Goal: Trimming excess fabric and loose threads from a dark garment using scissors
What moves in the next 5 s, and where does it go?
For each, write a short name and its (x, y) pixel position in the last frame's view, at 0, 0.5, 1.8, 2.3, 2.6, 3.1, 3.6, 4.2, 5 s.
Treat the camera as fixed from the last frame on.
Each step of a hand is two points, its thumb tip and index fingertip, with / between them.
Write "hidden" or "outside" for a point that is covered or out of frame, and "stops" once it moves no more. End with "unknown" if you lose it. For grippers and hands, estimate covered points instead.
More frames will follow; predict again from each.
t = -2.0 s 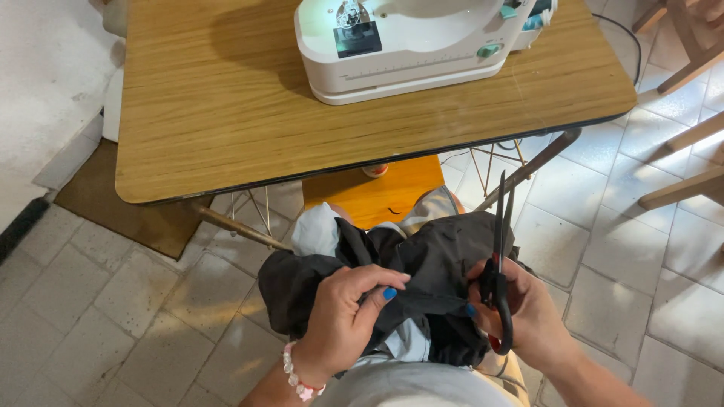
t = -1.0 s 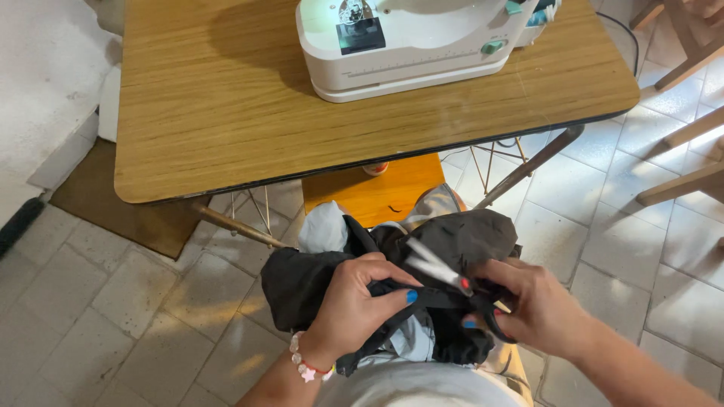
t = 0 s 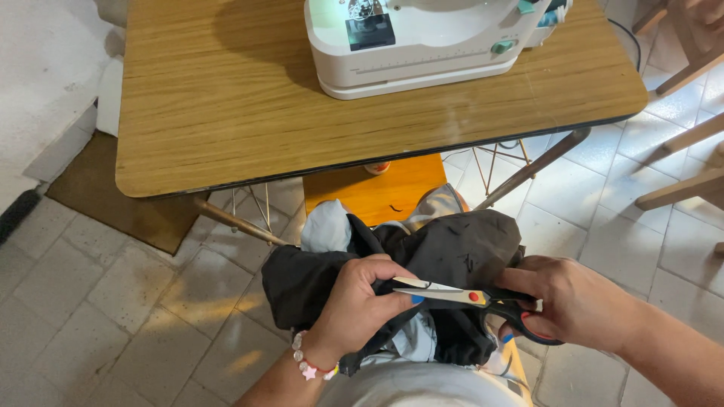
black and red scissors: (475, 297) (472, 298) (471, 300) (470, 299) (466, 300) (465, 300) (483, 281) (572, 303) (599, 308)
dark garment with pale lining: (396, 283) (395, 283) (394, 282) (395, 282) (394, 282) (395, 281) (394, 281) (403, 285) (420, 283)
left hand: (418, 298)/(422, 286) (411, 297)/(403, 285) (411, 295)/(402, 286) (411, 297)/(409, 289) (413, 301)/(409, 290) (413, 305)/(407, 290) (414, 295)/(412, 286) (376, 288)/(411, 288) (397, 286)/(418, 288)
right hand: (517, 314)/(488, 289) (509, 316)/(487, 290) (493, 331)/(484, 297) (499, 325)/(486, 295) (508, 323)/(485, 299) (485, 334)/(485, 298) (491, 328)/(483, 293) (541, 349)/(534, 329) (603, 359)/(536, 308)

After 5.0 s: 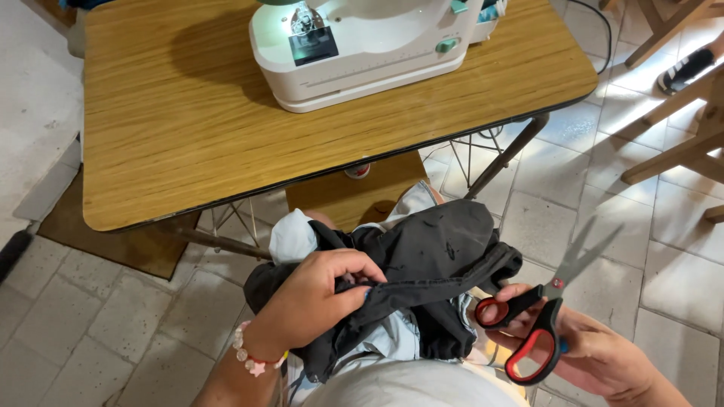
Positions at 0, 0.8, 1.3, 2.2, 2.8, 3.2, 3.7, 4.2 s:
black and red scissors: (552, 292) (500, 276) (461, 245) (438, 286) (456, 280) (450, 357) (441, 353) (444, 354)
left hand: (362, 291)/(383, 291) (355, 286)/(387, 286) (399, 296)/(404, 292) (401, 298)/(406, 288) (396, 294)/(396, 286) (372, 304)/(378, 314) (379, 308)/(383, 316) (383, 308)/(395, 307)
right hand: (557, 342)/(498, 298) (463, 283)/(453, 261) (435, 255)/(432, 254) (422, 287)/(418, 283) (423, 283)/(422, 278) (429, 300)/(439, 311) (427, 304)/(432, 302) (430, 304)/(435, 299)

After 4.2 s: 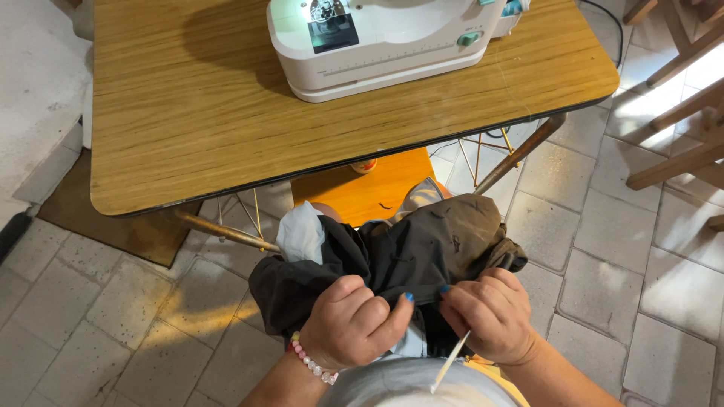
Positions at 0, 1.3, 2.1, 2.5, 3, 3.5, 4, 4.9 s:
black and red scissors: (456, 350) (499, 294) (479, 304) (468, 303) (467, 304) (462, 293) (450, 309) (448, 297)
left hand: (396, 302)/(408, 301) (396, 291)/(431, 285) (391, 303)/(411, 294) (389, 308)/(412, 298) (393, 310)/(413, 296) (373, 314)/(409, 296) (395, 307)/(390, 305) (395, 296)/(393, 301)
right hand: (443, 300)/(448, 295) (493, 293)/(469, 277) (448, 304)/(446, 309) (427, 305)/(443, 311) (427, 303)/(440, 306) (442, 298)/(445, 295) (404, 331)/(421, 315) (413, 297)/(415, 294)

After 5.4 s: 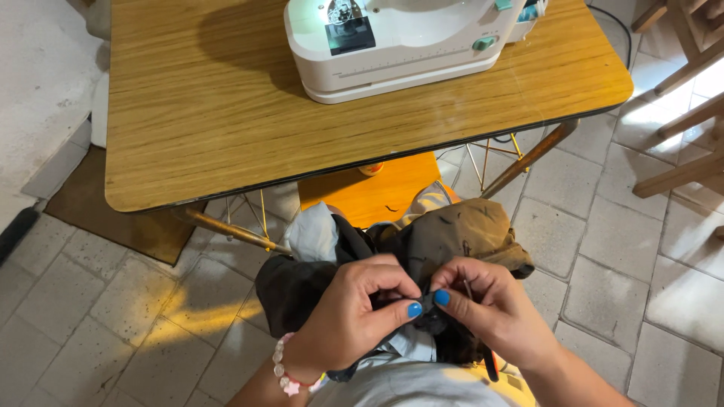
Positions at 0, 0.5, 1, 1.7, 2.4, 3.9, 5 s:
black and red scissors: (480, 328) (477, 302) (522, 306) (524, 308) (539, 307) (485, 302) (466, 338)
dark garment with pale lining: (396, 280) (399, 275) (406, 270) (406, 270) (407, 270) (405, 272) (404, 275)
left hand: (421, 304)/(417, 307) (429, 286)/(431, 288) (425, 292)/(435, 291) (430, 291)/(436, 293) (428, 293)/(434, 293) (424, 302)/(428, 303) (427, 317)/(419, 293)
right hand: (436, 294)/(439, 300) (454, 293)/(446, 245) (470, 302)/(460, 283) (454, 297)/(457, 300) (457, 298)/(454, 284) (434, 308)/(442, 308) (460, 339)/(408, 313)

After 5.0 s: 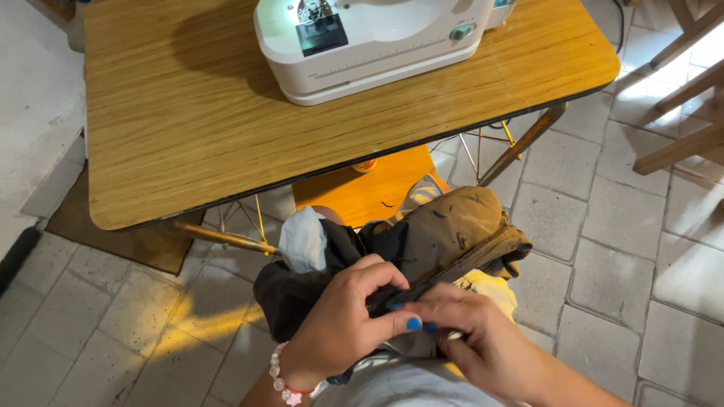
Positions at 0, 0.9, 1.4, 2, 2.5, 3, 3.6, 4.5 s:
black and red scissors: (457, 336) (471, 305) (474, 309) (470, 314) (554, 276) (495, 322) (459, 337) (476, 306)
left hand: (415, 318)/(407, 294) (400, 312)/(408, 302) (391, 308)/(401, 302) (403, 308)/(413, 306) (380, 295)/(392, 298) (410, 311)/(397, 314) (399, 291)/(394, 310) (389, 314)/(399, 313)
right hand: (452, 337)/(397, 315) (408, 308)/(405, 300) (439, 300)/(433, 271) (439, 312)/(422, 323) (499, 264)/(503, 259) (391, 344)/(411, 321) (419, 340)/(392, 316) (414, 305)/(415, 306)

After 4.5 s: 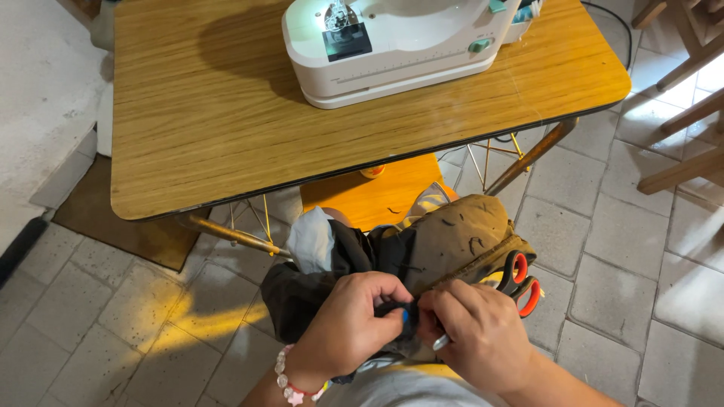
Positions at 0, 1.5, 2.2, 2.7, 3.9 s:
black and red scissors: (486, 310) (487, 307) (489, 301) (479, 298) (499, 296)
left hand: (400, 314)/(409, 313) (392, 314)/(387, 338) (388, 315)/(389, 332) (393, 311)/(393, 328) (401, 311)/(405, 306)
right hand: (424, 306)/(425, 307) (425, 330)/(417, 310) (463, 284)/(459, 284) (422, 310)/(418, 307) (451, 299)/(443, 297)

